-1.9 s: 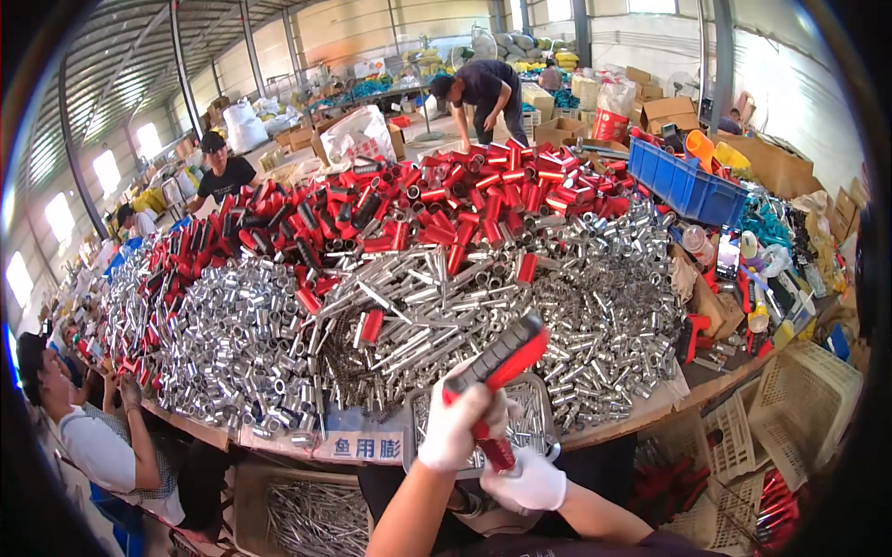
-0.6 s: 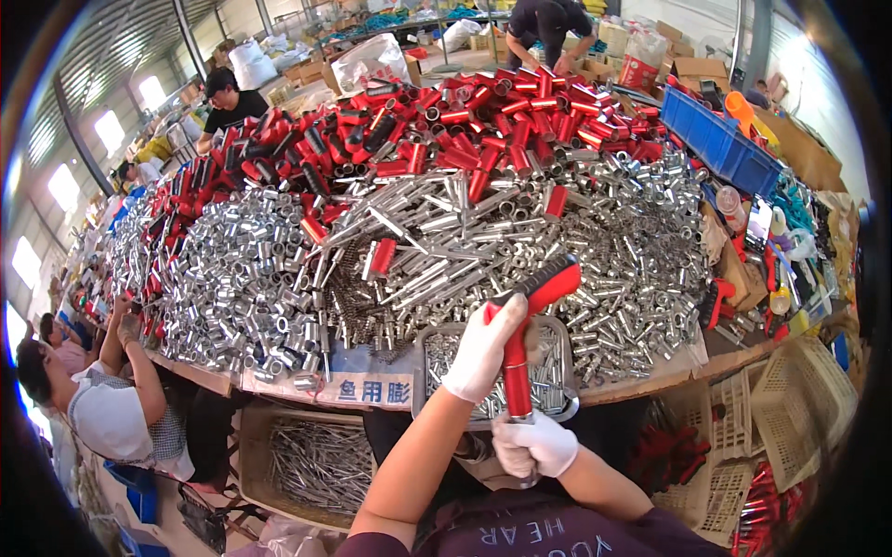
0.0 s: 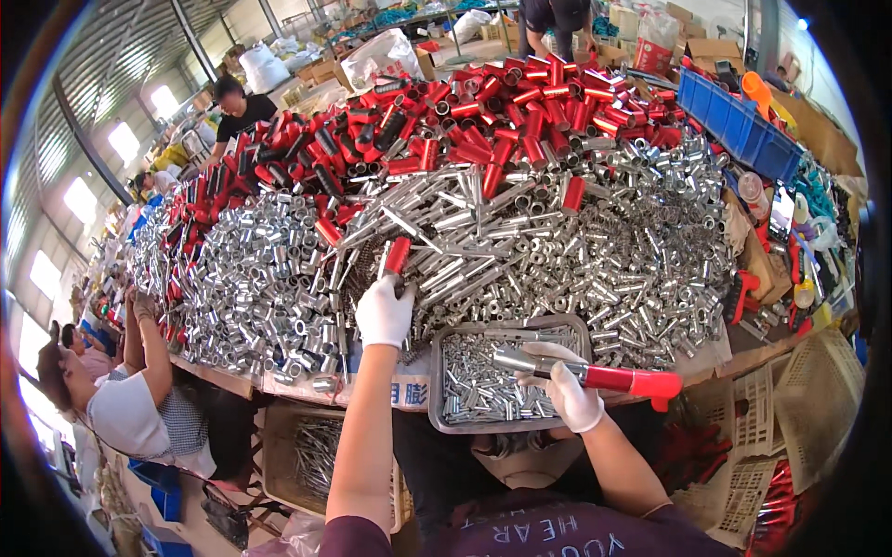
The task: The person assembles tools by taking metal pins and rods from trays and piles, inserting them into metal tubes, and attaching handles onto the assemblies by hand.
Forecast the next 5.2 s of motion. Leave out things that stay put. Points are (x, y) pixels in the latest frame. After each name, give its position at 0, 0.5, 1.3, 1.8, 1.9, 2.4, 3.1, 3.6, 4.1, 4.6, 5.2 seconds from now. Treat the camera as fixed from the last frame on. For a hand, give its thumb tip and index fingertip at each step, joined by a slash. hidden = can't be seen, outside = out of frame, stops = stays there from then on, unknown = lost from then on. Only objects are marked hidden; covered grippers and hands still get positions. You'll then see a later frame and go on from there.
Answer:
red-handled metal tool: (592, 376) (593, 368) (585, 378) (556, 392) (560, 389) (573, 374) (579, 361) (584, 357) (579, 360) (570, 365) (574, 368)
left hand: (409, 285)/(397, 280) (408, 310)/(395, 290) (417, 334)/(403, 323) (400, 368)/(396, 368) (402, 366)/(399, 369) (418, 358)/(410, 362) (434, 345)/(425, 358) (435, 343)/(429, 353) (429, 347)/(423, 356) (424, 350)/(414, 364) (422, 350)/(415, 364)
right hand: (556, 363)/(532, 346) (556, 357)/(530, 343) (535, 375)/(516, 360) (499, 400)/(488, 393) (502, 402)/(489, 395) (517, 384)/(495, 380) (539, 363)/(515, 369) (547, 354)/(520, 360) (542, 357)/(515, 362) (525, 374)/(501, 375) (526, 377)/(499, 376)

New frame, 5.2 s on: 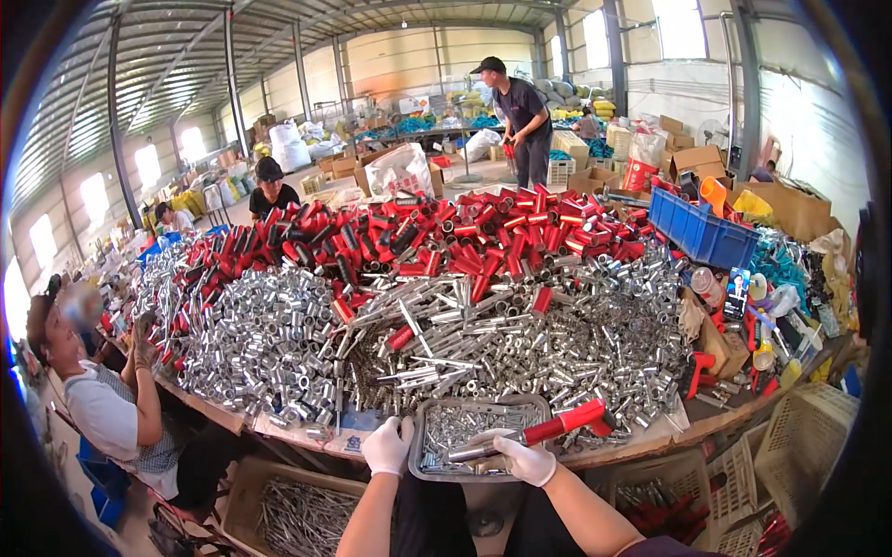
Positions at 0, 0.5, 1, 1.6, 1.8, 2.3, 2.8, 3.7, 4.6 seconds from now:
small coil spring: hidden hidden hidden hidden hidden hidden (422, 439) (455, 449) (458, 452)
left hand: (408, 418)/(399, 432) (408, 419)/(399, 431) (410, 425)/(401, 439) (410, 425)/(402, 439) (411, 426)/(402, 439) (412, 429)/(403, 441) (419, 440)/(417, 433) (456, 451)/(452, 442) (474, 457)/(460, 435)

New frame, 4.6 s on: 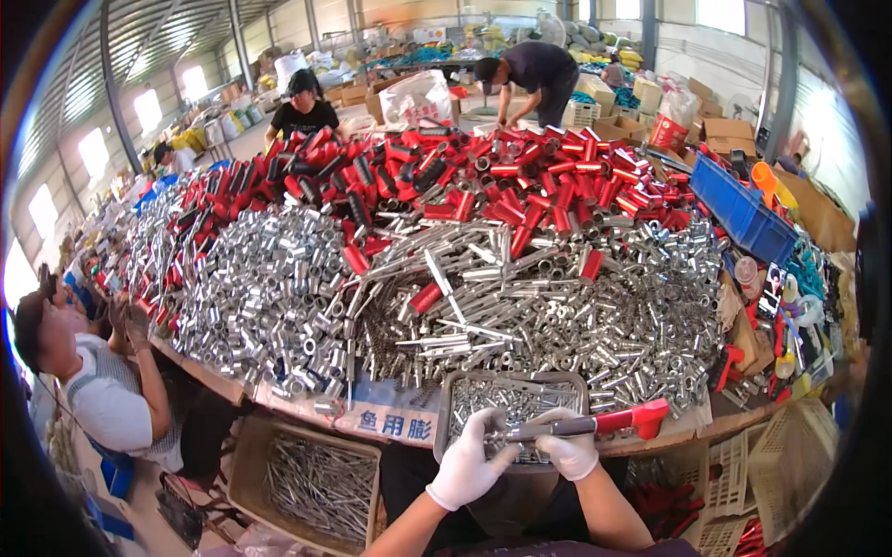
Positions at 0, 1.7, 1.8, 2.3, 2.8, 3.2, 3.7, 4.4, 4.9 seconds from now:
red-handled metal tool: (592, 423) (600, 423) (601, 422) (604, 416) (615, 404) (631, 403) (611, 430) (553, 499) (539, 495)
left hand: (513, 443)/(498, 416) (511, 441)/(517, 416) (521, 437)/(525, 412) (521, 428)/(522, 400) (532, 436)/(538, 410) (548, 484)/(543, 471) (533, 476)/(535, 468) (484, 488)/(480, 481) (456, 471)/(455, 464)
right hand: (537, 441)/(535, 424) (537, 439)/(537, 422) (538, 438)/(538, 422) (548, 422)/(546, 413) (555, 419)/(555, 416) (557, 442)/(563, 442) (537, 470)/(552, 470) (594, 507)/(583, 492) (530, 498)/(544, 491)

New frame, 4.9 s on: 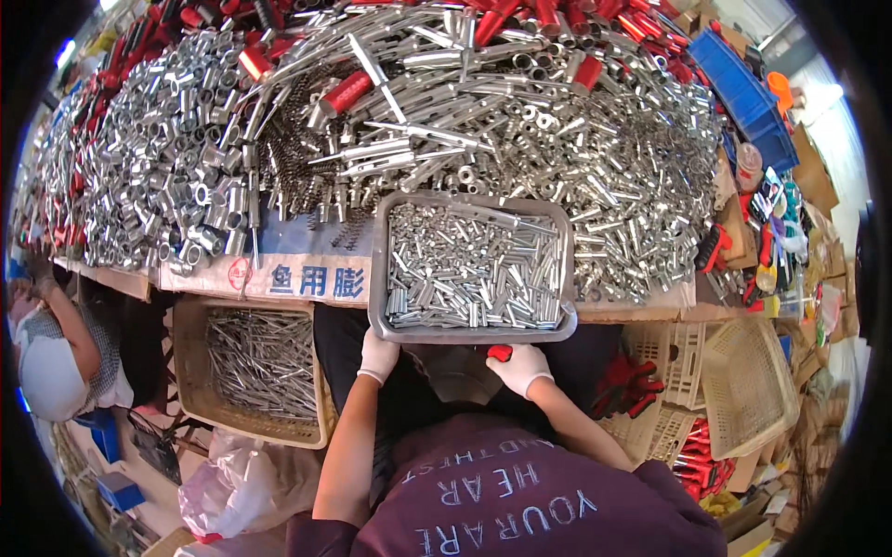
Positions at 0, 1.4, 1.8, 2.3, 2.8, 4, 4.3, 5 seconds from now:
red-handled metal tool: (498, 354) hidden hidden hidden (425, 373) hidden hidden hidden
left hand: (400, 327)/(398, 317) (538, 270)/(526, 257) outside outside (446, 411)/(430, 399) (441, 180)/(451, 156) (425, 134)/(437, 126) (323, 13)/(321, 9)
right hand: (489, 358)/(503, 349) (459, 345)/(468, 340) (466, 342)/(475, 330) (455, 350)/(462, 329) (489, 310)/(473, 309) (607, 359)/(609, 357) (577, 362)/(556, 358) (545, 242)/(524, 247)

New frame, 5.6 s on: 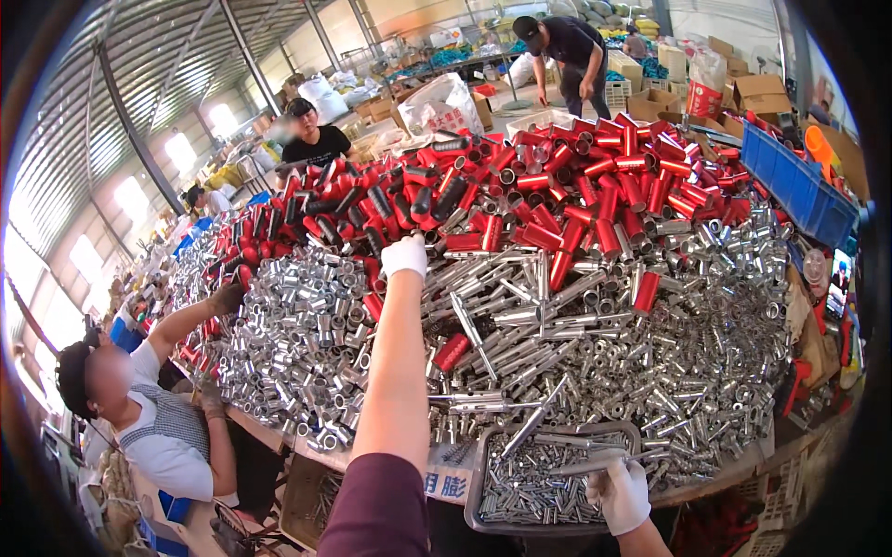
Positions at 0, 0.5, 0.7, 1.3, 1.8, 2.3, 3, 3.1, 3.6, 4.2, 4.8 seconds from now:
slim stepped metal rod: (588, 466) (615, 473) (614, 499) (618, 527) (623, 512) (646, 505) (624, 514) (627, 512) (548, 535) (539, 514) (531, 494)
thick silver metal tube: (415, 240) (530, 506) (544, 530) (569, 548) (589, 543) (596, 539) (591, 544) (587, 538) (503, 521) (391, 460) (511, 501)
left hand: (416, 245)/(413, 247) (544, 513)/(544, 486) (561, 536)/(555, 508) outside/(585, 545) (602, 555)/(608, 539) (603, 550)/(605, 545) (604, 553)/(620, 514) (597, 552)/(609, 514) (453, 482)/(474, 511) (416, 443)/(425, 462) (531, 505)/(494, 506)
right hand: (615, 455)/(599, 460) (633, 463)/(611, 469) (611, 495)/(600, 495) (619, 537)/(603, 531) (605, 535)/(590, 531) (626, 518)/(615, 513) (600, 532)/(589, 531) (614, 518)/(599, 515) (535, 538)/(536, 521) (538, 552)/(534, 531) (619, 407)/(632, 369)

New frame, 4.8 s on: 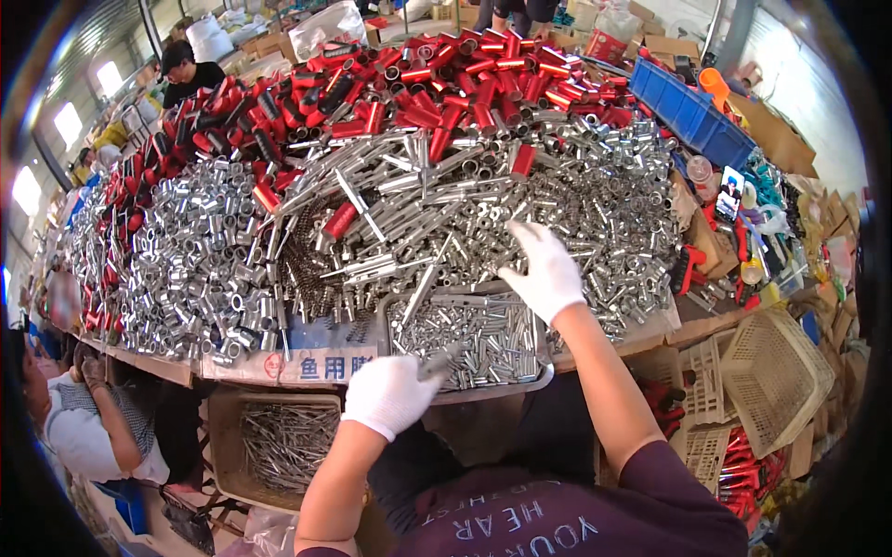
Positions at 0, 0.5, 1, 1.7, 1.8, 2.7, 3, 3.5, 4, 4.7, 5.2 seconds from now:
slim stepped metal rod: (440, 362) (438, 339) hidden hidden hidden hidden hidden hidden hidden hidden hidden
thick silver metal tube: (422, 372) (411, 364) (464, 385) (273, 143) (269, 139) (291, 145) (285, 145) (283, 144) (281, 140) (278, 109) (442, 309)
small metal pin: hidden hidden hidden hidden hidden (488, 373) (488, 374) (489, 376) (489, 375) (490, 372) (472, 352)
left hand: (443, 372)/(407, 382) (417, 372)/(414, 362) (473, 407)/(461, 365) (291, 145)/(294, 159) (291, 137)/(291, 147) (295, 154)/(287, 156) (292, 151)/(283, 154) (299, 155)/(296, 157) (291, 146)/(281, 154) (281, 129)/(274, 130) (449, 340)/(436, 324)
right hand: (509, 266)/(516, 229) (505, 323)/(496, 304) (471, 400)/(462, 378) (470, 373)/(478, 352) (471, 375)/(478, 357) (474, 373)/(479, 362) (473, 375)/(479, 363) (476, 374)/(481, 365) (476, 375)/(479, 363) (472, 371)/(478, 364) (468, 370)/(455, 363)

